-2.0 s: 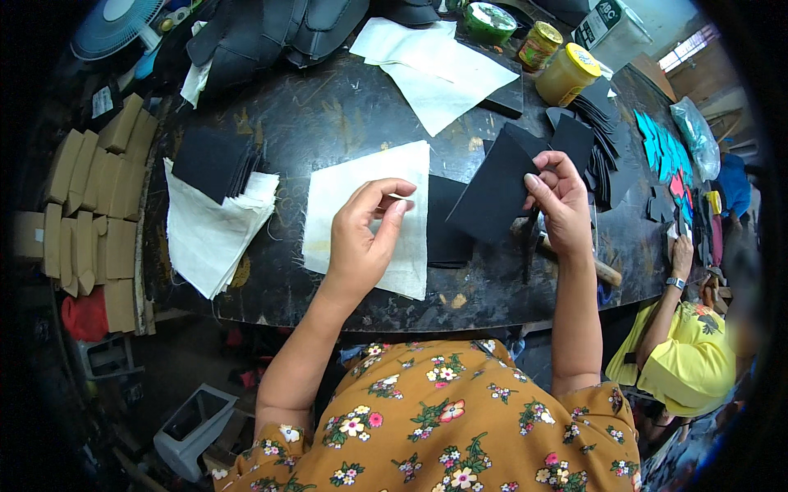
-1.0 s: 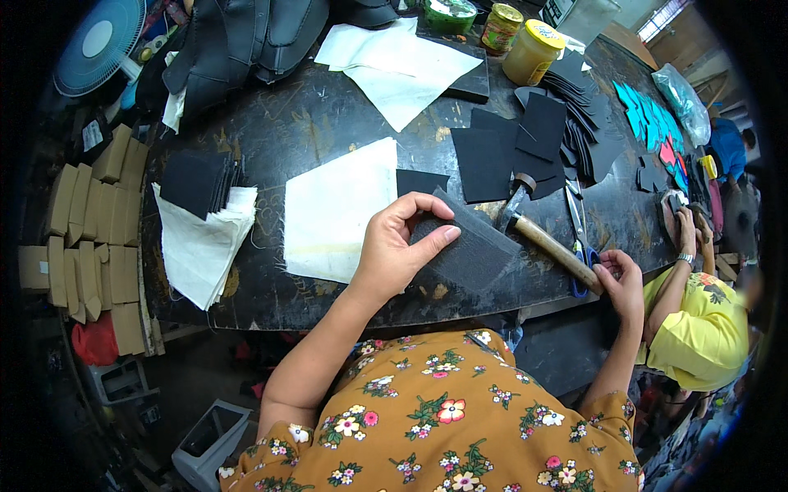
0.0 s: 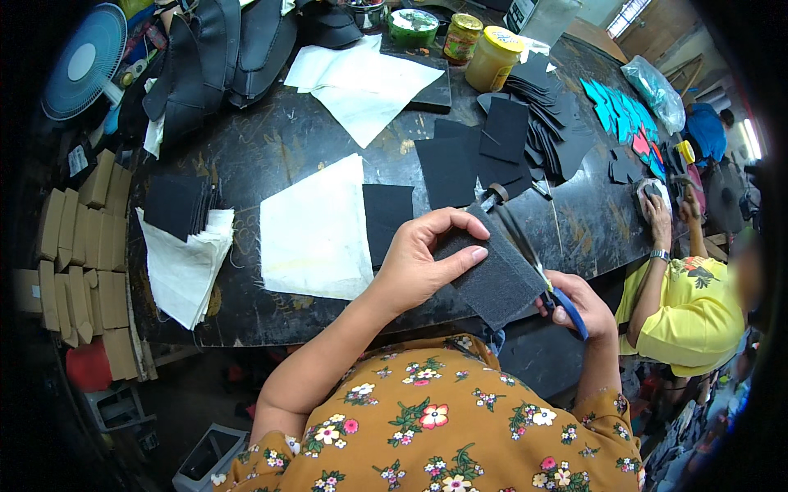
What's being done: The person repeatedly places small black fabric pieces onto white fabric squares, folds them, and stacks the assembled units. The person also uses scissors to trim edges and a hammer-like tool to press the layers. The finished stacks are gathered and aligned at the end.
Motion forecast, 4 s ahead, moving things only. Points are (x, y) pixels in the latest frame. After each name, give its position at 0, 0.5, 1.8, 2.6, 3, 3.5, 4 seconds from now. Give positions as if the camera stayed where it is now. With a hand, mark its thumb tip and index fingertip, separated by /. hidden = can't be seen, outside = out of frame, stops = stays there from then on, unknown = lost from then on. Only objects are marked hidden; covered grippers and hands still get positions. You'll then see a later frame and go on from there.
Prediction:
black fabric piece: (495, 273) (522, 261) (434, 226) (382, 221) (376, 236) (378, 221) (368, 226)
blue-handled scissors: (539, 271) (563, 275) (547, 231) stops
left hand: (483, 258)/(481, 237) (513, 246)/(514, 229) (343, 254)/(344, 223) (358, 259)/(348, 239) (370, 268)/(350, 239) (372, 268)/(362, 229) (368, 266)/(356, 233)
right hand: (550, 320)/(540, 305) (542, 306)/(548, 293) (453, 218)/(446, 175) (401, 228)/(393, 203) (406, 250)/(388, 240) (403, 234)/(388, 208) (375, 236)/(361, 213)

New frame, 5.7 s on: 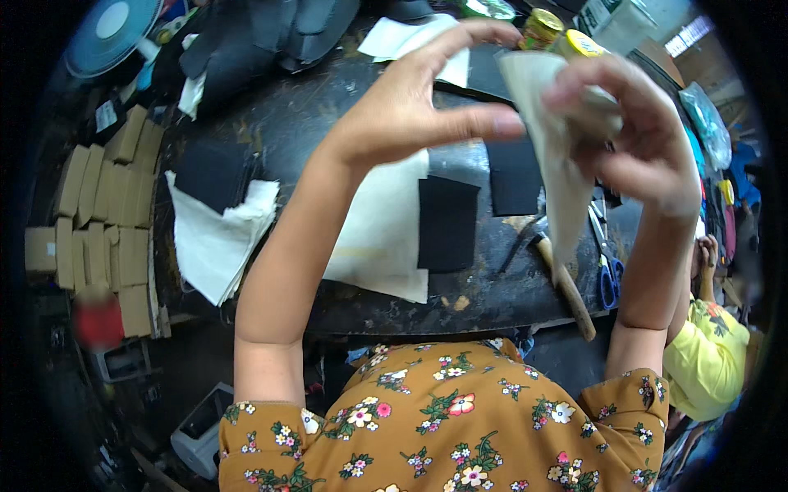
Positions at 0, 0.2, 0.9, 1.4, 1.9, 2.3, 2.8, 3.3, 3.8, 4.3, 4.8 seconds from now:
white fabric square: (554, 135) (400, 229) (369, 221) (363, 220) stops
black fabric piece: (513, 180) (513, 180) (513, 180) (519, 174) (473, 209) (446, 210) (449, 213) stops
white fabric square: (412, 39) (412, 39) (412, 39) (412, 39) (412, 39) (412, 39) (412, 39) (412, 39) (412, 39) (422, 45) (423, 67)
white fabric square: hidden hidden hidden hidden hidden hidden hidden hidden hidden (429, 54) (462, 103)
left hand: (506, 108)/(485, 30) (410, 197)/(410, 131) (340, 172)/(337, 144) (327, 221)/(310, 182) (318, 226)/(320, 200) (337, 225)/(332, 195) (429, 258)/(429, 214) (432, 252)/(432, 214) (444, 235)/(446, 179) (370, 64)/(346, 45) (370, 50)/(361, 53)
right hand: (597, 152)/(573, 71) (505, 207)/(479, 136) (435, 175)/(424, 151) (520, 166)/(534, 141) (490, 198)/(484, 166) (460, 208)/(453, 176) (458, 212)/(449, 181) (451, 172)/(455, 165) (495, 87)/(505, 81) (458, 48)/(467, 50) (495, 83)/(488, 67)

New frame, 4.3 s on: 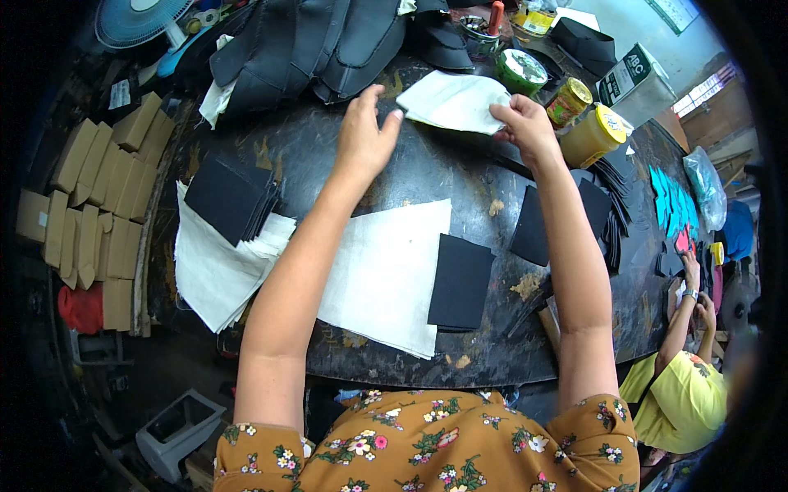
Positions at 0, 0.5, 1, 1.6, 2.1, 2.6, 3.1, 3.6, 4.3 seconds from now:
white fabric square: (456, 102) (453, 125) (379, 188) (393, 283) (381, 272) stops
white fabric square: (458, 111) (482, 165) (487, 147) stops
black fabric piece: (531, 228) (531, 228) (531, 228) (531, 228) (531, 228) (535, 242) (533, 275) (458, 292) (459, 288)
left hand: (403, 115)/(381, 88) (402, 96)/(392, 97) (429, 146)/(444, 122) (352, 277)/(349, 244) (340, 261)/(335, 228) (375, 310)/(378, 284) (416, 307)/(423, 287) (419, 283)/(424, 259) (437, 304)/(439, 268)
right hand: (489, 110)/(496, 113) (517, 151)/(513, 133) (510, 165)/(513, 105) (447, 238)/(447, 208) (555, 211)/(556, 205) (543, 221)/(563, 206) (561, 250)/(557, 239) (473, 280)/(482, 261) (472, 278)/(481, 258)

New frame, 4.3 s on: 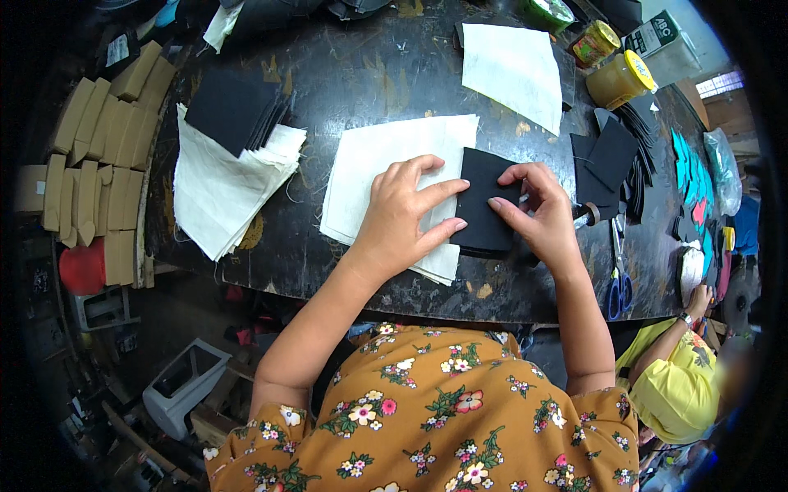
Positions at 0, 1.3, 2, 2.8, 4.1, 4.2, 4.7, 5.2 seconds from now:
white fabric square: (512, 74) (489, 81) (409, 191) stops
black fabric piece: (612, 153) (612, 153) (612, 153) (642, 135) (585, 124) stops
black fabric piece: (589, 178) (589, 178) (589, 178) (589, 178) (589, 178) (592, 173) (632, 184) (500, 201)
left hand: (459, 226)/(462, 186) (391, 77)/(421, 91) (371, 172)/(375, 142) (363, 176)/(365, 136) (361, 178)/(357, 139) (361, 177)/(358, 138) (362, 178)/(360, 138) (367, 181)/(367, 145)
right hand: (496, 201)/(507, 179) (547, 91)/(540, 77) (448, 265)/(452, 237) (651, 141)/(651, 142) (597, 174)/(617, 170) (597, 171)/(610, 151) (635, 192)/(656, 155) (518, 217)/(515, 186)

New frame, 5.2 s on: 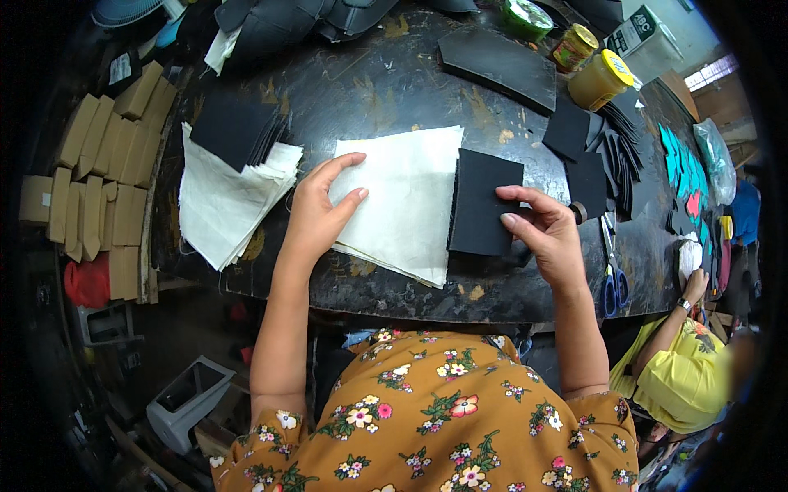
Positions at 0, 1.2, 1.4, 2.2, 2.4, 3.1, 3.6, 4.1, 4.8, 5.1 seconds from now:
wooden-handled hammer: (576, 221) (576, 221) (576, 221) (500, 171) (518, 188) (500, 259) (501, 179) (571, 208) (578, 230) (578, 230)
white fabric square: (399, 203) (399, 203) (399, 203) (399, 203) (399, 203) (399, 203) (399, 203) (405, 215) (203, 199) (222, 190)
black fabric piece: (485, 204) (485, 205) (476, 210) (476, 210) (476, 210) (476, 210) (476, 210) (477, 207) (231, 152) (236, 145)
thick stack of white and black fabric: (234, 178) (234, 178) (234, 178) (234, 178) (234, 178) (234, 178) (234, 178) (234, 178) (234, 178) (245, 194)
thin stack of white and black fabric: (419, 207) (419, 207) (419, 207) (419, 207) (419, 207) (419, 207) (419, 207) (424, 212) (218, 183) (233, 168)
left hand: (361, 193)/(360, 159) (473, 232)/(474, 172) (485, 240)/(479, 175) (409, 165)/(396, 121) (410, 165)/(396, 121) (407, 162)/(392, 120) (410, 162)/(390, 114) (413, 163)/(404, 133) (189, 153)/(189, 143) (214, 160)/(194, 148)
right hand: (505, 219)/(500, 190) (489, 227)/(487, 197) (543, 239)/(558, 208) (511, 203)/(514, 175) (514, 223)/(518, 194) (515, 278)/(515, 258) (517, 202)/(521, 179) (583, 231)/(591, 212) (379, 151)/(374, 122) (268, 97)/(291, 86)

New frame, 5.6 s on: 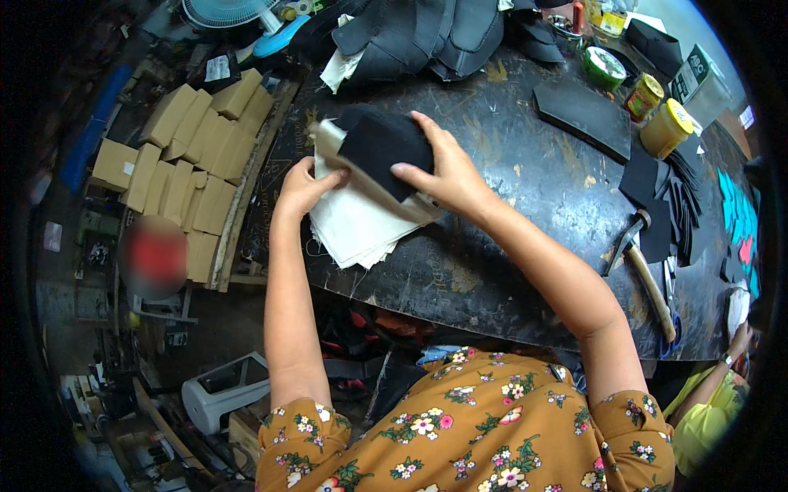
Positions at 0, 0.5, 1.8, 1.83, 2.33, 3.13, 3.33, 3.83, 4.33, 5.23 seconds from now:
white fabric square: (363, 203) (422, 174) (486, 197) (487, 197) (481, 191) (471, 196) (463, 196) stops
black fabric piece: (379, 154) (461, 136) (495, 121) (497, 121) (477, 111) (479, 119) (470, 121) (471, 119) (470, 118) (463, 119)
thick stack of white and black fabric: (369, 207) (428, 196) (462, 183) (463, 183) (459, 178) (452, 188) (447, 188) (447, 185) stops
thin stack of white and black fabric: (369, 178) (439, 163) (488, 177) (489, 177) (479, 172) (476, 180) (468, 182) (469, 179) (470, 179) (463, 176)
left hand: (345, 173)/(329, 168) (396, 177)/(380, 159) (444, 182)/(409, 163) (446, 184)/(416, 164) (407, 338)/(423, 341) (452, 284)/(445, 284) (454, 281)/(447, 281) (457, 280)/(449, 281) (459, 279)/(451, 280) (395, 211)/(392, 193)
right hand: (394, 173)/(417, 114) (485, 158)/(492, 113) (558, 200)/(558, 180) (556, 200)/(556, 178) (475, 144)/(490, 87) (478, 167)/(487, 101) (471, 169)/(479, 103) (468, 167)/(479, 102) (471, 167)/(480, 101) (476, 156)/(487, 99)

